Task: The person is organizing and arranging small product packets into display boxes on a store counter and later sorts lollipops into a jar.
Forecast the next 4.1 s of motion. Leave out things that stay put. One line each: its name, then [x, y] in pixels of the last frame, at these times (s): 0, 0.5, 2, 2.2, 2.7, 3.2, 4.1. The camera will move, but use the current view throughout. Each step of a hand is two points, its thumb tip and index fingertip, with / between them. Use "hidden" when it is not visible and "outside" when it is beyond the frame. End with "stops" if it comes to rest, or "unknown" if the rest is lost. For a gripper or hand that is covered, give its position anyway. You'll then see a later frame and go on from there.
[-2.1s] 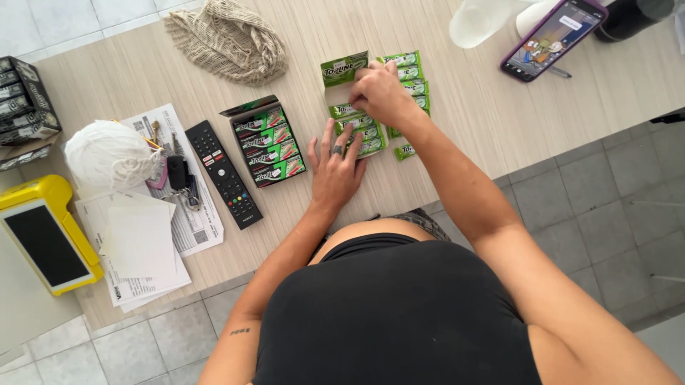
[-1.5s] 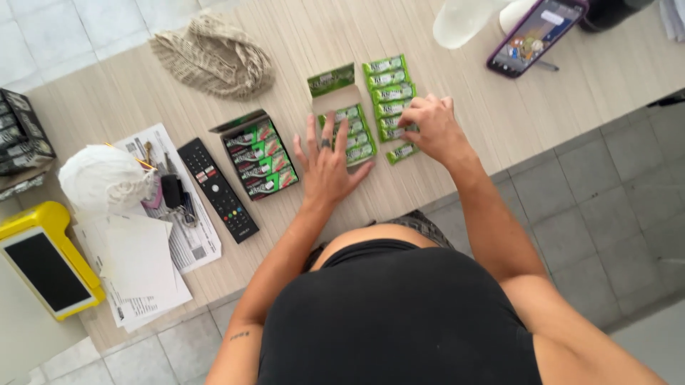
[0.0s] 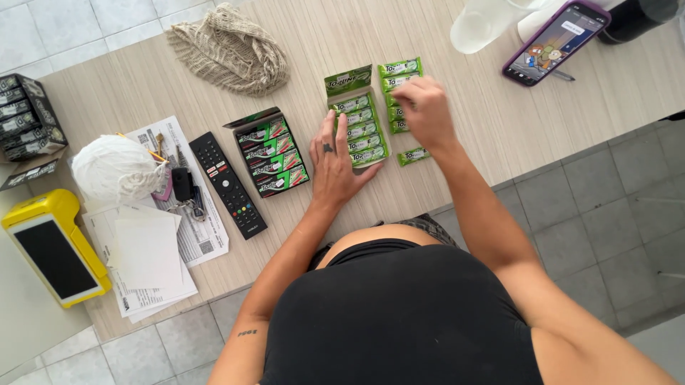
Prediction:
green gum packet: [408, 125] [408, 125] [410, 123] [411, 125] [366, 147] [368, 155] [368, 155]
green gum packet: [415, 155] [415, 155] [415, 155] [415, 155] [415, 155] [415, 164] [365, 142]
left hand: [383, 164]/[343, 114] [383, 164]/[350, 115] [375, 164]/[367, 166] [374, 163]/[366, 167] [373, 163]/[365, 166] [375, 162]/[369, 149] [374, 161]/[368, 147]
right hand: [396, 92]/[391, 97] [422, 128]/[427, 110] [415, 133]/[414, 122] [415, 134]/[416, 129] [366, 142]/[371, 142] [423, 168]/[419, 159] [396, 98]/[401, 96]

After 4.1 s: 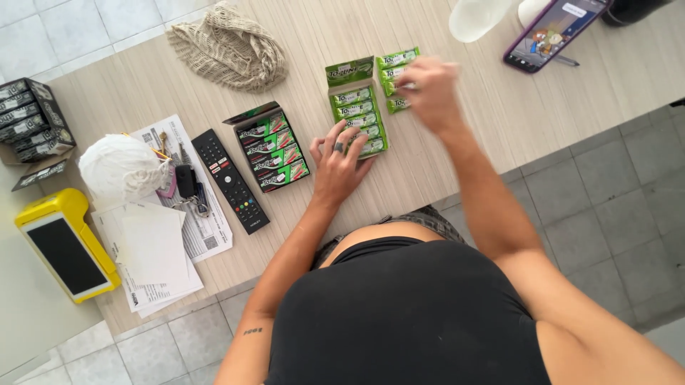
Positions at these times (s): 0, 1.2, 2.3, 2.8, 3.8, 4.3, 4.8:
green gum packet: [406, 101] [354, 112] stops
green gum packet: [402, 87] [402, 87] [402, 87] [404, 83] [402, 86] [415, 106] [369, 145]
left hand: [372, 153]/[364, 139] [374, 153]/[367, 130] [378, 156]/[365, 131] [375, 153]/[360, 128] [379, 161]/[346, 118] [373, 160]/[344, 116] [368, 159]/[360, 157]
right hand: [392, 89]/[396, 88] [349, 108]/[352, 108] [458, 89]/[472, 69] [415, 91]/[420, 77] [409, 90]/[411, 75] [420, 110]/[422, 104] [370, 147]/[370, 143]

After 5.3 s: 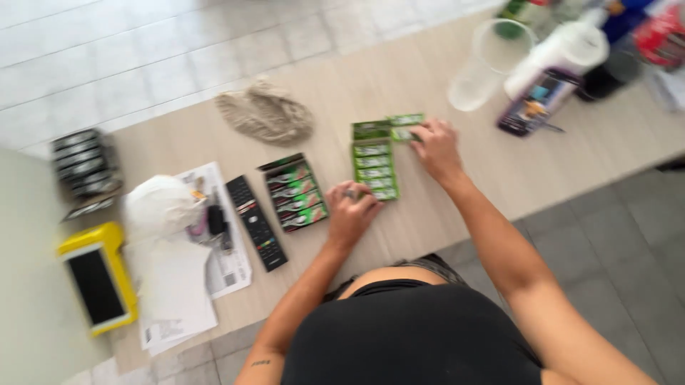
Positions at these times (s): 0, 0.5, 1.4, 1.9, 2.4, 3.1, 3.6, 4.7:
lime green gum display box: [374, 163] [374, 163] [374, 163] [374, 163] [374, 167] [338, 176] [336, 178] [332, 174]
black Menthoplus display box: [85, 171] [85, 171] [85, 171] [85, 171] [85, 171] [85, 171] [85, 171] [93, 159]
green gum packet: [407, 134] [380, 166] [374, 184] hidden hidden hidden hidden hidden
green gum packet: [406, 120] [406, 120] [400, 119] [374, 169] hidden hidden hidden hidden
left hand: [381, 203]/[375, 205] [382, 202]/[372, 204] [381, 202]/[383, 188] [383, 201]/[383, 189] [388, 205]/[374, 185] [312, 201]/[282, 173] [317, 240]/[271, 185] [119, 149]/[45, 155]
right hand: [411, 143]/[411, 132] [388, 165]/[383, 163] [411, 123]/[409, 114] [382, 168]/[379, 164] [395, 165]/[394, 153] [361, 183]/[355, 162] [359, 181]/[350, 162] [432, 194]/[432, 189]

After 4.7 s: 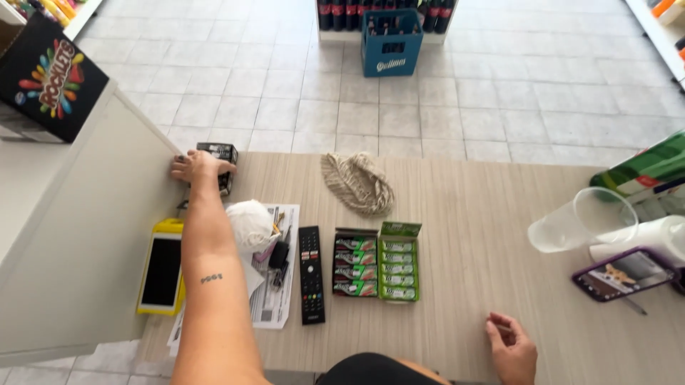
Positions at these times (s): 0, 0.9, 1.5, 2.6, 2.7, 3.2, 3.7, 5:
black Menthoplus display box: [214, 168] [470, 177] [463, 222] stops
black Menthoplus candy pack: hidden hidden hidden [457, 217] [464, 219] [503, 278] stops
black Menthoplus candy pack: hidden hidden hidden hidden hidden hidden [454, 230] [501, 292]
left hand: [237, 169]/[185, 153] [462, 193]/[509, 181] [445, 224]/[485, 228] [439, 224]/[443, 213] [446, 224]/[450, 215] [462, 258]/[480, 244] [437, 240]/[444, 226] [479, 298]/[486, 281]
right hand: [490, 324]/[491, 318] [494, 346]/[493, 335] outside [502, 304]/[498, 299] [510, 291]/[507, 284] [503, 285]/[508, 273] [503, 288]/[516, 269] [518, 301]/[530, 287]

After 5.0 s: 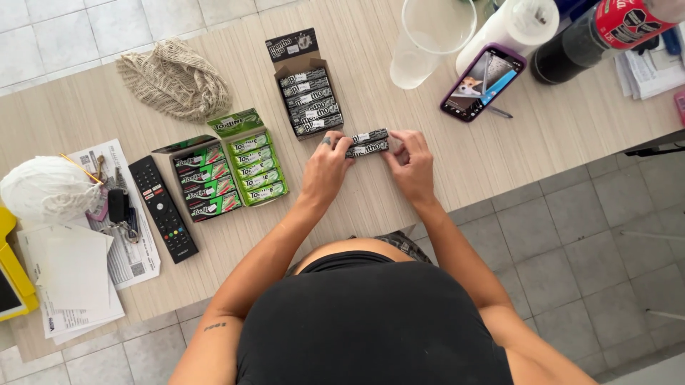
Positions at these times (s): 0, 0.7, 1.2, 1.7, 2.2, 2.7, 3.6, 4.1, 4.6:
black Menthoplus candy pack: [315, 114] [315, 114] [315, 112] [373, 163] [376, 150] stops
black Menthoplus candy pack: hidden hidden hidden hidden [318, 120] [318, 117] [375, 178] [382, 164] [373, 162]
left hand: [351, 163]/[350, 144] [356, 154]/[346, 142] [307, 123]/[302, 103] [360, 169]/[362, 159] [361, 155]/[356, 160] [317, 128]/[311, 113] [363, 189]/[367, 176] [365, 174]/[358, 175] [306, 110]/[307, 95]
right hand: [384, 152]/[390, 133] [380, 142]/[381, 124] [381, 145]/[382, 128] [372, 167]/[377, 148] [441, 127]/[459, 106] [442, 121]/[468, 96] [382, 178]/[384, 167] [456, 122]/[475, 97] [451, 124]/[477, 100]

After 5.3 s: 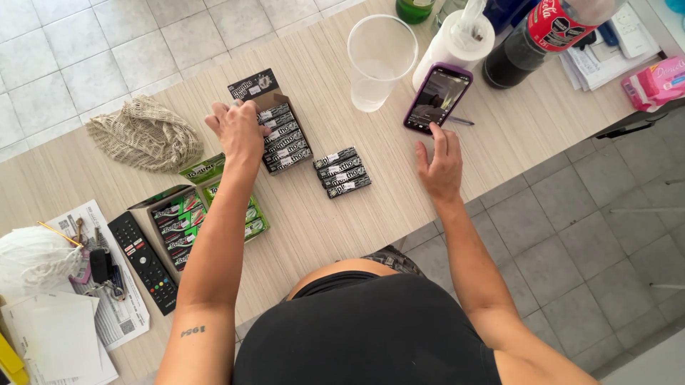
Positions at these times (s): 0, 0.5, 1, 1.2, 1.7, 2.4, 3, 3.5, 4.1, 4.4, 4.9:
black Menthoplus candy pack: [270, 114] [330, 145] [337, 153] stops
black Menthoplus candy pack: hidden hidden hidden [274, 119] [273, 121] [338, 171] [339, 166] stops
black Menthoplus candy pack: hidden hidden hidden hidden hidden [273, 137] [281, 133] [321, 153] [343, 174] stops
black Menthoplus candy pack: hidden hidden hidden hidden hidden hidden [281, 142] [281, 142] [285, 140] [284, 142] [339, 179]
left hand: [270, 128]/[256, 115] [324, 156]/[319, 145] [296, 143]/[297, 130] [274, 149]/[272, 125] [268, 134]/[260, 124] [313, 165]/[311, 164] [277, 155]/[265, 144] [303, 160]/[304, 157] [281, 155]/[280, 140] [284, 160]/[276, 138] [329, 190]/[331, 175]
right hand: [417, 141]/[430, 123] [364, 158]/[369, 142] [364, 163]/[365, 153] [364, 161]/[364, 153] [365, 162]/[364, 154] [349, 178]/[347, 166] [348, 167]/[346, 159] [334, 172]/[341, 143] [356, 172]/[356, 165] [355, 174]/[356, 162] [346, 188]/[354, 161]

